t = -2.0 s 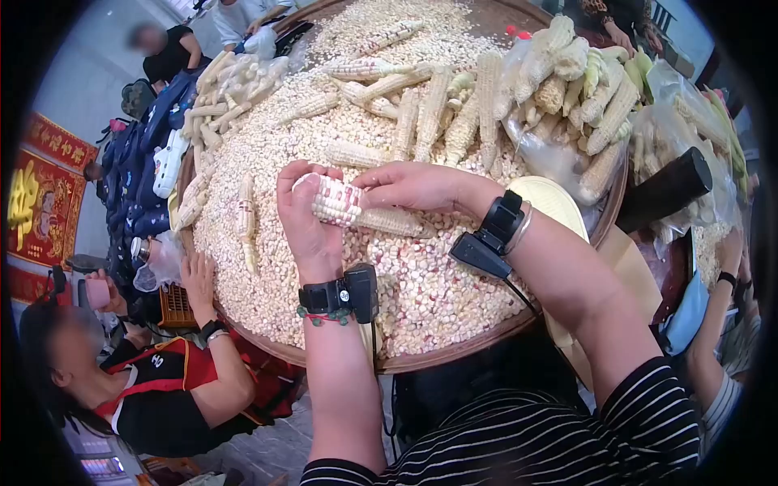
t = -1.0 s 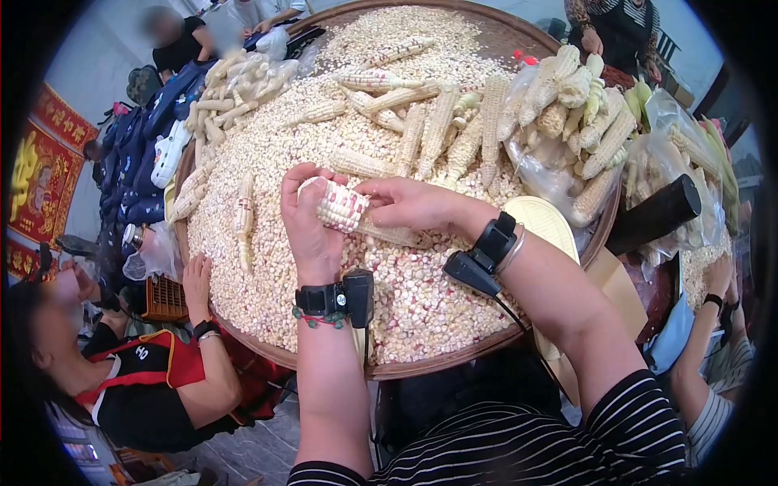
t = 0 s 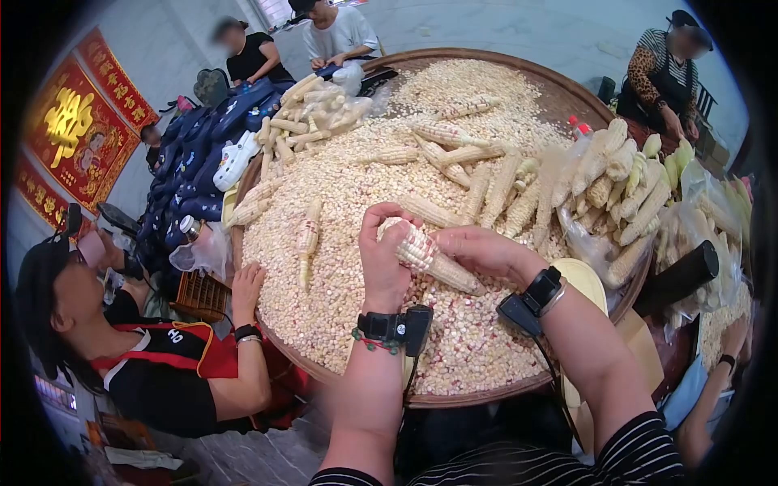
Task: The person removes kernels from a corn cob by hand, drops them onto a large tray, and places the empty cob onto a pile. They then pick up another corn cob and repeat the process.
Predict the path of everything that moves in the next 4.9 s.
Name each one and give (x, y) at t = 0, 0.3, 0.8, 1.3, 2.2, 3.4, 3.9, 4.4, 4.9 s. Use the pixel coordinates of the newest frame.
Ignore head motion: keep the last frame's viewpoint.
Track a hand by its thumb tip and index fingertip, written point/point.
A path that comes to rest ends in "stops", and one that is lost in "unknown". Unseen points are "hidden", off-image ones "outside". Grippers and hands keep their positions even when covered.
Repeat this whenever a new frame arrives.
right hand: (437, 240)/(419, 246) (435, 251)/(417, 250) (433, 247)/(418, 247) (436, 252)/(422, 248) (436, 257)/(420, 248) (436, 251)/(420, 249) (440, 248)/(425, 246) (433, 271)/(416, 252) (425, 275)/(415, 255)

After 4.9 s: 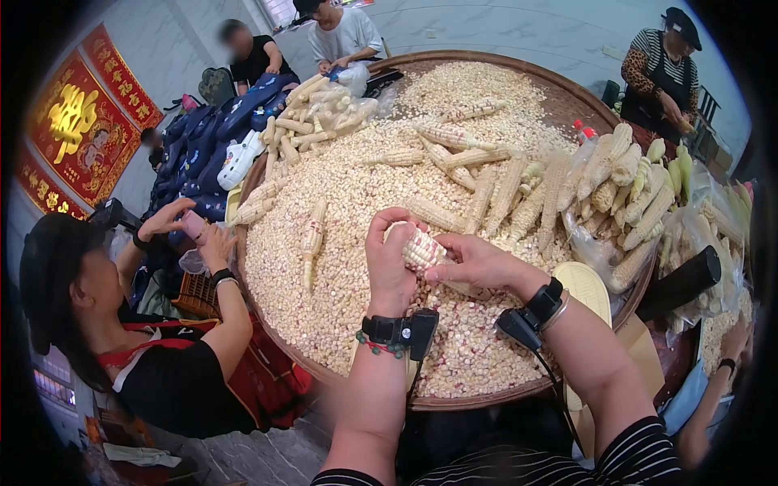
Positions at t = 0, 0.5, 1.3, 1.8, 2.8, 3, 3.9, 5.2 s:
left hand: (407, 226)/(404, 213) (408, 224)/(404, 216) (407, 223)/(403, 216) (409, 223)/(405, 216) (409, 224)/(405, 214) (407, 223)/(405, 215) (413, 230)/(411, 212) (416, 240)/(415, 214)
right hand: (431, 277)/(420, 258) (425, 276)/(429, 257) (424, 282)/(432, 249) (424, 271)/(426, 254) (428, 271)/(420, 253) (432, 275)/(420, 251) (439, 267)/(427, 246) (445, 268)/(429, 251)

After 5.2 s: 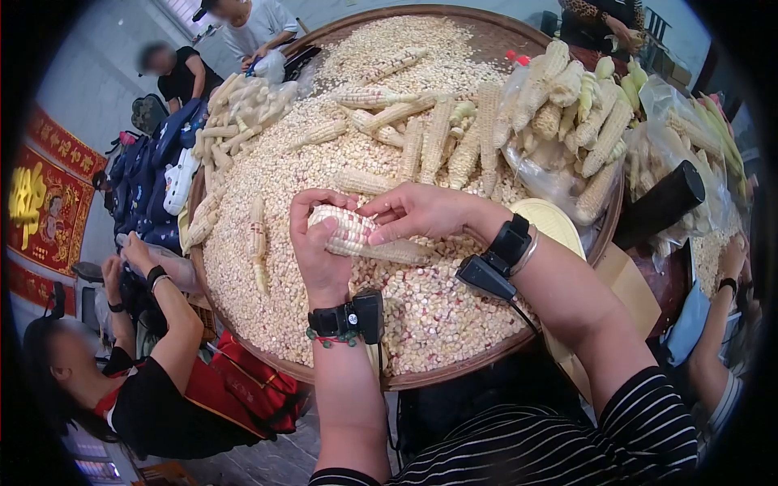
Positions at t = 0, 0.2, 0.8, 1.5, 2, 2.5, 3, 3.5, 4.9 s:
left hand: (330, 223)/(324, 194) (329, 208)/(320, 186) (334, 202)/(325, 189) (334, 206)/(325, 191) (334, 213)/(328, 192) (336, 216)/(327, 194) stops
right hand: (374, 243)/(357, 226) (374, 242)/(357, 222) (369, 240)/(361, 214) (379, 250)/(364, 220) (385, 252)/(363, 222) (383, 248)/(364, 225) (382, 250)/(371, 235) (383, 256)/(371, 241) (374, 255)/(372, 237)

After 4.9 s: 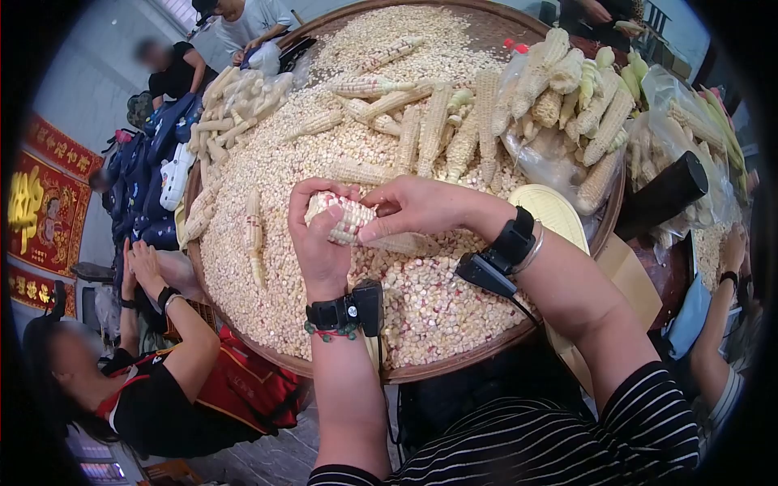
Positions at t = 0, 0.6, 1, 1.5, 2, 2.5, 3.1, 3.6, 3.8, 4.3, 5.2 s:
right hand: (370, 246)/(368, 227) (364, 249)/(367, 229) (379, 250)/(365, 232) (382, 242)/(358, 218) (379, 248)/(376, 230) (379, 248)/(393, 231) (380, 252)/(386, 233) (373, 263)/(375, 232) (361, 265)/(360, 227) (370, 262)/(365, 224) (368, 256)/(365, 228)

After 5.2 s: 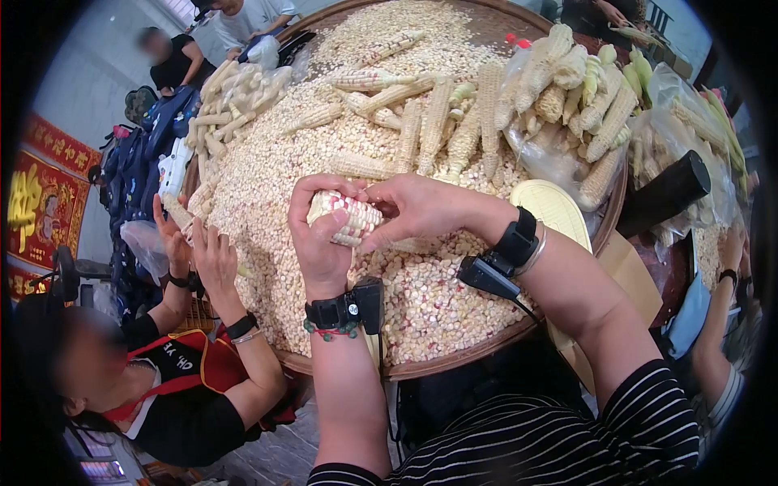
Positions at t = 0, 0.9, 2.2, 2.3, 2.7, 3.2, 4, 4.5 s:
left hand: (342, 215)/(336, 184) (343, 216)/(338, 183) (338, 187)/(334, 175) (340, 188)/(335, 175) (336, 190)/(333, 176) (336, 190)/(333, 178) (339, 192)/(336, 177) (341, 194)/(336, 176)
right hand: (369, 251)/(365, 223) (371, 257)/(367, 227) (379, 244)/(372, 206) (376, 242)/(371, 209) (380, 246)/(371, 207) (373, 248)/(373, 209) (368, 253)/(368, 212) (374, 247)/(378, 211)

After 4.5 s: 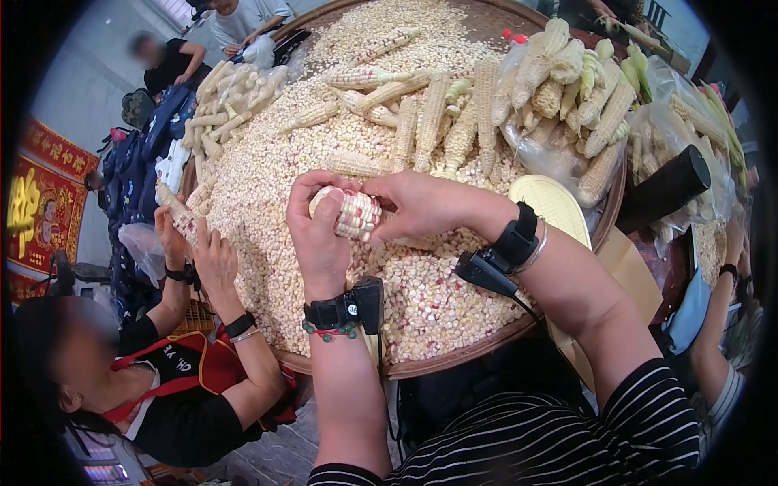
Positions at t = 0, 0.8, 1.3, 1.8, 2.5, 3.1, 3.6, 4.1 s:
left hand: (336, 193)/(331, 176) (339, 208)/(333, 182) (334, 214)/(336, 188) (330, 223)/(336, 195) (331, 187)/(330, 173) (340, 196)/(337, 180) stops
right hand: (370, 247)/(374, 210) (378, 245)/(376, 216) (381, 252)/(377, 224) (386, 255)/(382, 231) (384, 243)/(377, 210) (386, 247)/(377, 218) (381, 246)/(381, 216) (367, 250)/(374, 215)

